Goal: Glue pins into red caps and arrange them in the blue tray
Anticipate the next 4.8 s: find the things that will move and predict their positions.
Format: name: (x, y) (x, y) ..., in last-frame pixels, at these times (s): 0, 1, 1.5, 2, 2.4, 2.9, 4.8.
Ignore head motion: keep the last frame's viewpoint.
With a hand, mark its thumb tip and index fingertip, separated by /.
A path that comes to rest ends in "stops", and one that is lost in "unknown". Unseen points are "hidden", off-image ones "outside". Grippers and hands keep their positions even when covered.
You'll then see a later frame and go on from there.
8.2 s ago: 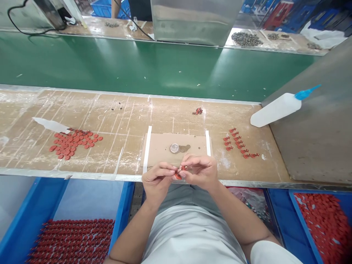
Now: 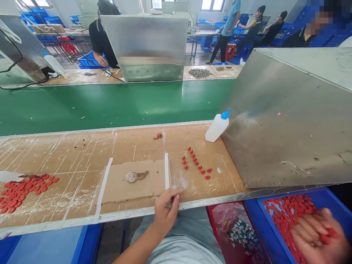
handful of red caps: hidden (129, 200) (120, 207) (118, 219) (108, 204) (98, 189) (93, 194)
red cap: hidden hidden hidden (130, 211) (125, 204) (103, 173) (97, 179)
left hand: (178, 198)/(184, 192) (127, 184)/(139, 178) (120, 187)/(135, 178) (126, 201)/(133, 194) (124, 206)/(127, 196) (102, 176)/(102, 169) (95, 182)/(96, 176)

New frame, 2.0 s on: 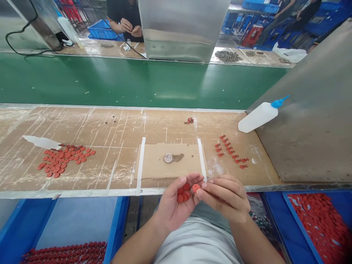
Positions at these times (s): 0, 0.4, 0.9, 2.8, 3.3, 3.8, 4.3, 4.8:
handful of red caps: (183, 194) (166, 179) (149, 165) (141, 169) hidden hidden hidden hidden
red cap: (196, 188) (188, 181) (153, 150) (143, 155) (143, 156) (143, 156) (143, 156) (145, 159)
small metal pin with red tip: hidden hidden hidden (185, 139) (183, 141) (169, 155) (166, 156) (173, 150)
left hand: (186, 179)/(194, 173) (186, 183)/(187, 174) (152, 153)/(152, 146) (142, 158)/(142, 153) (142, 159)/(141, 153) (142, 159)/(140, 154) (141, 160)/(140, 154) (144, 162)/(143, 157)
right hand: (204, 192)/(199, 197) (202, 188)/(192, 185) (197, 135)/(194, 131) (188, 141)/(184, 142) (184, 144)/(184, 140) (171, 158)/(168, 154) (169, 160)/(165, 156) (174, 152)/(176, 147)

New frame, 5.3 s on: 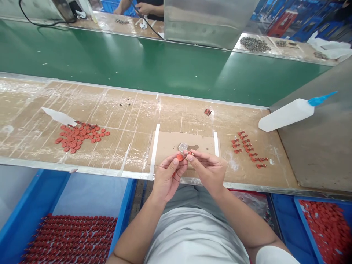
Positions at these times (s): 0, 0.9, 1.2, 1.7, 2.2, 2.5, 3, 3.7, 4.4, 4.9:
red cap: (180, 157) (179, 158) (178, 158) (179, 160) (184, 158) (186, 157) (193, 159) (200, 160) (243, 156) (247, 155)
small metal pin with red tip: (190, 153) (186, 156) (185, 157) (185, 159) (190, 157) (193, 157) (199, 159) (206, 159) (245, 158) (248, 155)
left hand: (178, 159)/(179, 154) (177, 160)/(178, 155) (177, 160)/(178, 155) (178, 163)/(178, 158) (182, 160)/(181, 157) (183, 161)/(183, 159) (189, 164)/(188, 161) (194, 165)/(192, 161) (190, 159)/(196, 159) (190, 158)/(203, 157)
right hand: (189, 159)/(191, 151) (186, 163)/(188, 155) (185, 164)/(188, 156) (184, 165)/(186, 157) (188, 164)/(189, 157) (190, 163)/(191, 157) (194, 162)/(196, 159) (199, 164)/(203, 158) (240, 161)/(243, 159) (244, 159)/(248, 154)

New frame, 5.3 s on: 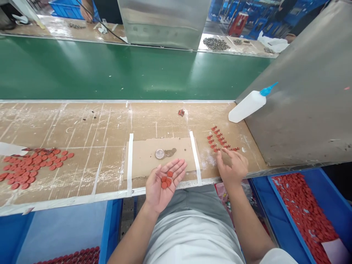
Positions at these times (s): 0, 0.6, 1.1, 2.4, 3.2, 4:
red cap: hidden hidden (169, 175) (137, 162) stops
small metal pin with red tip: hidden hidden hidden (178, 114) (175, 124) (157, 152)
left hand: (162, 164)/(178, 160) (162, 166)/(178, 161) (164, 177)/(168, 168) (135, 165)/(135, 160) (134, 166)/(133, 159) (137, 166)/(134, 160)
right hand: (220, 156)/(224, 150) (175, 179)/(170, 179) (170, 176)/(170, 180) (179, 117)/(179, 115) (175, 126)/(176, 123) (162, 156)/(156, 151)

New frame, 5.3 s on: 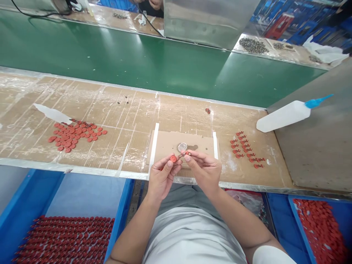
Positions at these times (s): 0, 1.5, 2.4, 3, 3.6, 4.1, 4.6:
red cap: (173, 158) (172, 159) (174, 160) (179, 160) (183, 160) (187, 158) (191, 160)
small metal pin with red tip: (186, 153) (179, 157) (179, 159) (186, 159) (190, 158) (194, 157) (198, 159)
left hand: (172, 162)/(173, 156) (172, 162)/(171, 156) (173, 164)/(172, 158) (179, 164)/(177, 159) (184, 166)/(181, 163) (188, 163)/(186, 159) (191, 165)/(189, 160)
right hand: (187, 160)/(188, 151) (179, 165)/(181, 157) (180, 166)/(181, 158) (185, 165)/(186, 160) (187, 163)/(189, 158) (191, 163)/(195, 156) (195, 163)/(199, 158)

